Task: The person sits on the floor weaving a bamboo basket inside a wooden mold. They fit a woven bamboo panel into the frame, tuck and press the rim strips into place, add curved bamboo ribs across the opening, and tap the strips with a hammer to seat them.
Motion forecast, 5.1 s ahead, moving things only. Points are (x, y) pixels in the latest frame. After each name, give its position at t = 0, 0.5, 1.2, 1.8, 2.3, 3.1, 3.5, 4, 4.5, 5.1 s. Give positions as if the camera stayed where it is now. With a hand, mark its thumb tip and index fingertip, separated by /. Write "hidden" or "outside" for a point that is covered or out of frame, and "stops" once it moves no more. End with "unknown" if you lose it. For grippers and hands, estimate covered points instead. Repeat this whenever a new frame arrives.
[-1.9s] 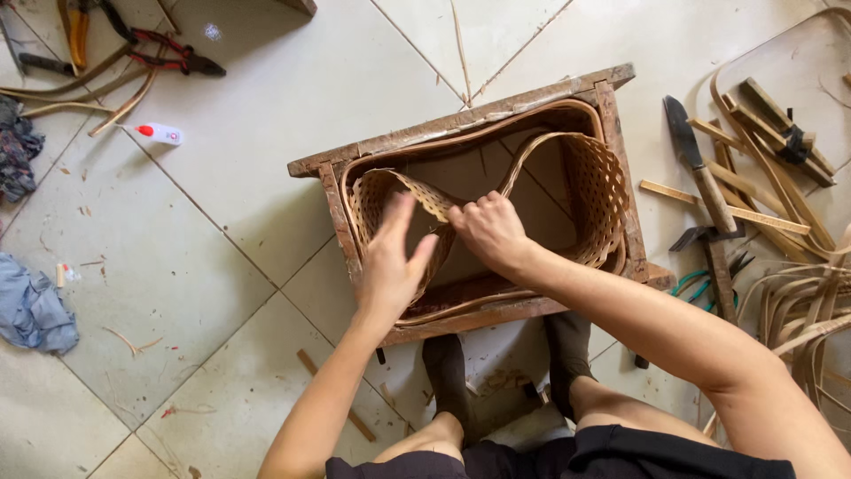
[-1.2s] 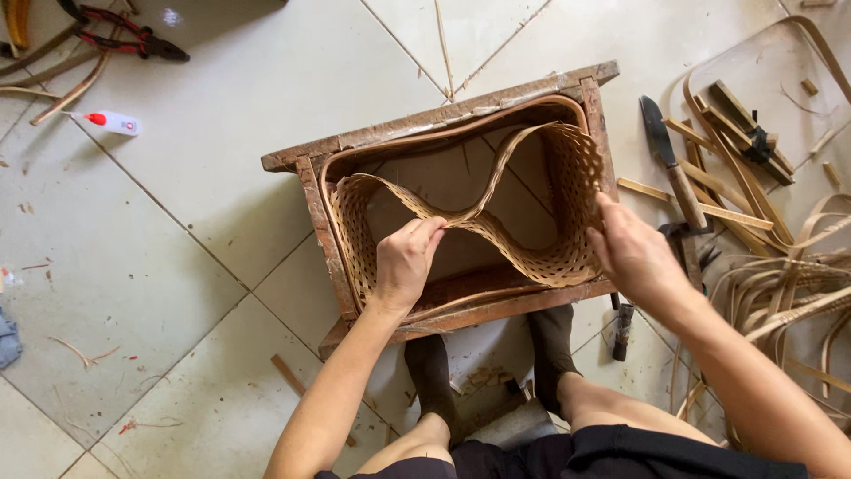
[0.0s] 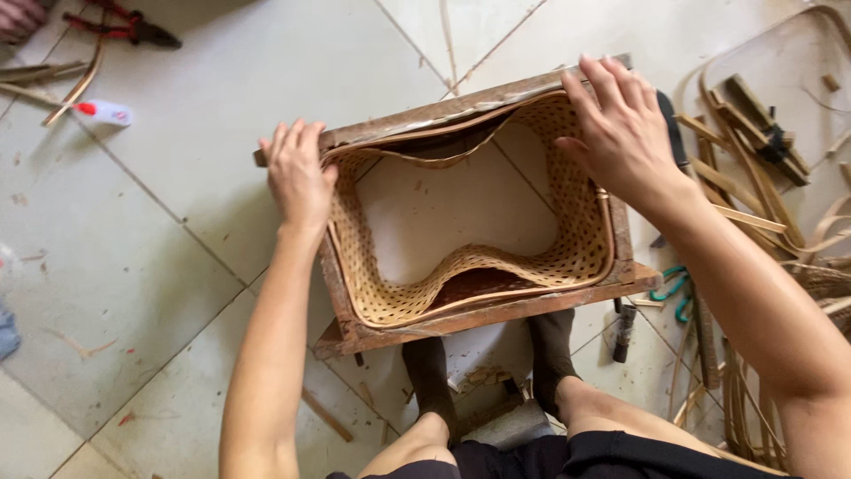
woven bamboo panel: (578, 213) (570, 175) (568, 182) (584, 200) (575, 176) (571, 151) (573, 145) (577, 148) (572, 170) (579, 139)
left hand: (330, 171)/(320, 127) (500, 334)/(478, 255) (502, 314)/(483, 274) (449, 155)/(438, 160) (495, 321)/(494, 268) (475, 140)/(451, 77) (473, 137)/(450, 84) (460, 127)/(455, 86) stops
right hand: (568, 142)/(572, 78) (480, 225)/(471, 213) (474, 270)/(467, 265) (567, 106)/(567, 41) (463, 273)/(448, 271) (445, 170)/(447, 170) (436, 156)/(431, 153) (427, 173)/(416, 166) (410, 355)/(374, 297) (410, 153)/(405, 107)

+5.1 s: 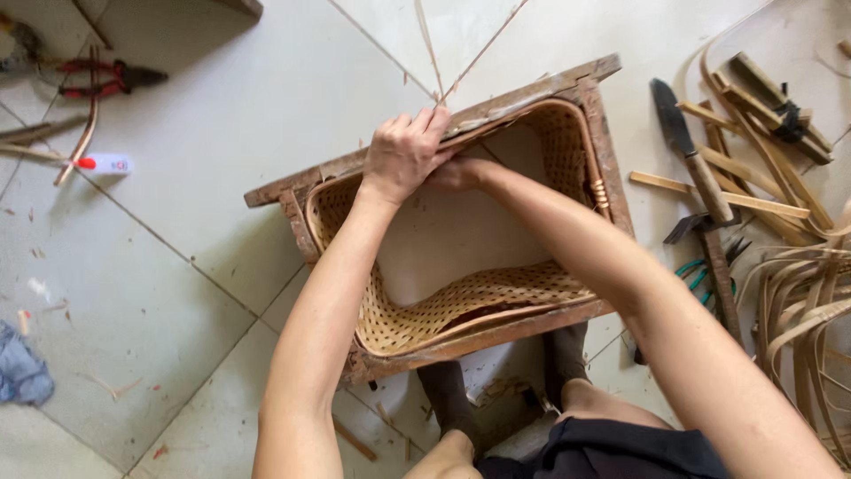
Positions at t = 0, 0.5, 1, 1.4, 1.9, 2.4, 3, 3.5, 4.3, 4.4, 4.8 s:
woven bamboo panel: (569, 166) (527, 303) (549, 328) stops
thin bamboo hoop: (705, 64) (705, 64) (705, 64) outside (432, 310) (471, 213) (467, 216) (469, 158) (457, 151) (456, 151) (454, 201)
left hand: (454, 152)/(441, 114) (443, 155)/(428, 125) (449, 176)/(431, 116) (484, 220)/(486, 190) (539, 317)/(579, 293) (523, 281)/(527, 269) (504, 287)/(505, 277) (540, 240)/(544, 210) (423, 188)/(423, 162) (422, 192)/(425, 166) (426, 210)/(430, 205)
right hand: (401, 180)/(392, 131) (401, 236)/(386, 203) (689, 108)/(685, 94) (773, 144)/(777, 131) (615, 155)/(555, 166) (524, 131)/(513, 120) (507, 100)/(515, 90) (545, 152)/(557, 145) (590, 200)/(555, 162) (587, 202)/(553, 162) (575, 207)/(556, 172)

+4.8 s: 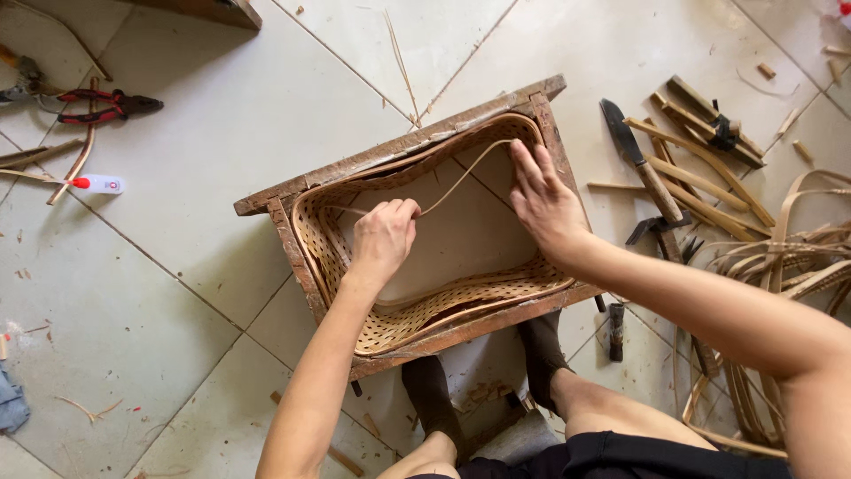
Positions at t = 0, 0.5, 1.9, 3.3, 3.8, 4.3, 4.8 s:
woven bamboo panel: (532, 277) (532, 277) (534, 193) (541, 206) (541, 206) (548, 229) (547, 232)
thin bamboo hoop: (432, 208) (425, 164) (451, 309) (467, 289) stops
wooden-handled knife: (642, 162) (642, 162) (642, 162) (642, 162) (636, 113) (428, 138) (455, 139)
left hand: (408, 217)/(411, 213) (405, 174)/(409, 169) (407, 316)/(440, 308) (385, 204)/(379, 180) (395, 200)/(384, 175) (406, 205)/(382, 172) (405, 209)/(386, 172)
right hand: (542, 210)/(524, 179) (502, 243)/(515, 240) (472, 295)/(454, 299) (642, 135)/(642, 126) (624, 97)/(619, 94) (390, 166)/(338, 160) (417, 150)/(427, 152)

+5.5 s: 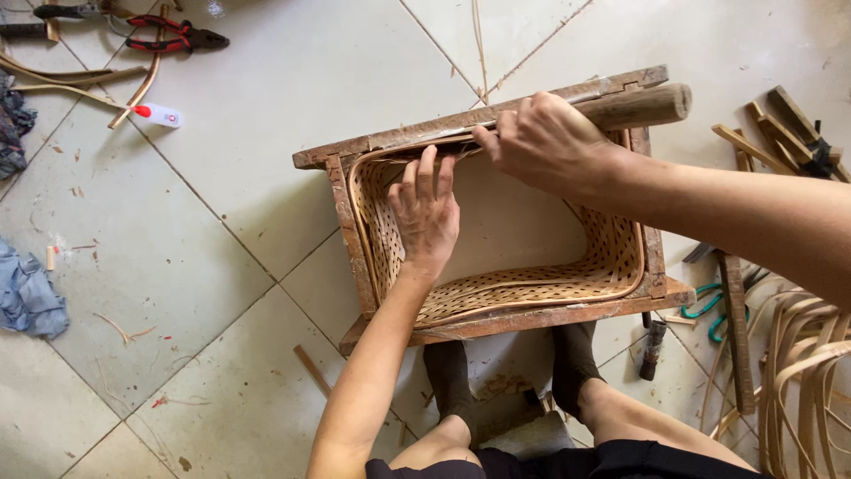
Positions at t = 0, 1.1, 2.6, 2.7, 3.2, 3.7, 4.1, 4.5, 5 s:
woven bamboo panel: (609, 239) (607, 214) (606, 212) (605, 220) stops
wooden-handled knife: (578, 117) (689, 101) (695, 83) (655, 91) (759, 71) (685, 195) (707, 151) (763, 95) (755, 81)
left hand: (442, 194)/(446, 155) (440, 197)/(448, 159) (437, 202)/(449, 163) (440, 206)/(449, 166) (437, 206)/(445, 170) (463, 218)/(459, 187) (463, 161)/(463, 158) (461, 153)/(457, 147) (465, 146)/(459, 144)
right hand: (516, 126)/(474, 113) (618, 115)/(562, 105) (617, 100)/(565, 96) (579, 112)/(532, 108) (658, 84)/(598, 98) (678, 173)/(672, 171) (676, 147)/(678, 147) (646, 101)/(669, 102) (640, 104)/(670, 101)

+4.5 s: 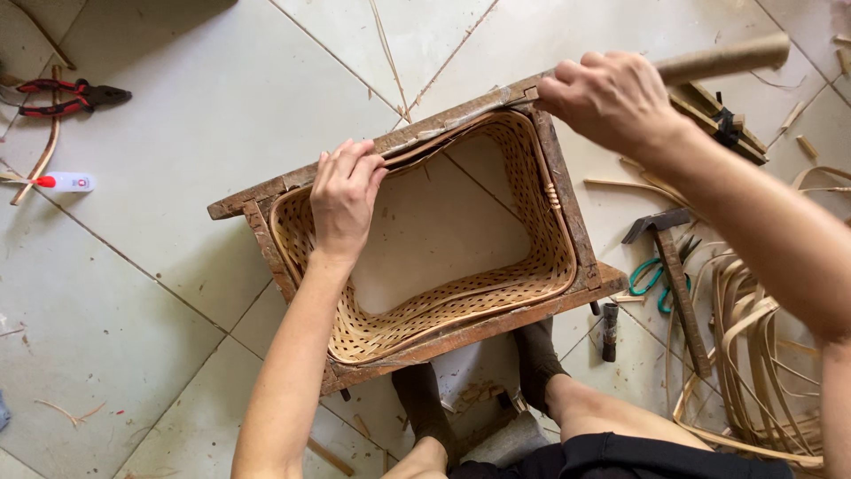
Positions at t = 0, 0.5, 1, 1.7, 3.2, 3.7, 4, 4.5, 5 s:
woven bamboo panel: (535, 206) (535, 209) (540, 207) (542, 192) (535, 186) stops
wooden-handled knife: (645, 76) (635, 64) (639, 216) (587, 299) (535, 312) (594, 298) (560, 281) (591, 301) (595, 302)
left hand: (383, 170)/(377, 164) (383, 163)/(376, 162) (464, 339)/(453, 310) (424, 327)/(428, 307) (415, 315)/(421, 295) (412, 310)/(431, 309) (444, 310)/(445, 295) (447, 308)/(446, 301) (446, 310)/(443, 304)
right hand: (547, 94)/(569, 93) (541, 98)/(569, 92) (631, 175)/(611, 165) (521, 311)/(473, 284) (481, 323)/(450, 297) (532, 303)/(494, 275) (501, 306)/(475, 278) (521, 309)/(490, 279) (527, 309)/(496, 279)

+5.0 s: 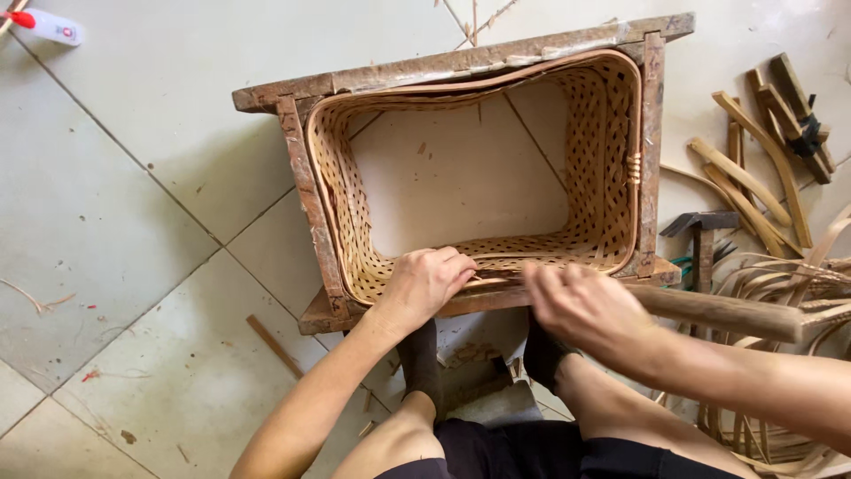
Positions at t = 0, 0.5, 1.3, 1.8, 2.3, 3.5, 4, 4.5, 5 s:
woven bamboo panel: (598, 166) (598, 165) (601, 171) (595, 168) (581, 146) stops
wooden-handled knife: (638, 299) (652, 299) (715, 299) (649, 269) (644, 263) (435, 207) (413, 240) (456, 281) (416, 246)
left hand: (470, 274)/(468, 267) (470, 276)/(468, 268) (471, 280)/(475, 267) (485, 314)/(491, 270) (322, 214)/(280, 183) (362, 251)/(346, 221) (349, 268)/(304, 243) (347, 284)/(303, 246) (352, 277)/(307, 243)
right hand: (559, 291)/(535, 254) (579, 278)/(556, 246) (628, 292)/(585, 256) (646, 230)/(650, 227) (643, 230)/(647, 226) (361, 162)/(369, 176) (350, 173)/(376, 194) (389, 229)/(408, 237) (358, 181)/(376, 207)

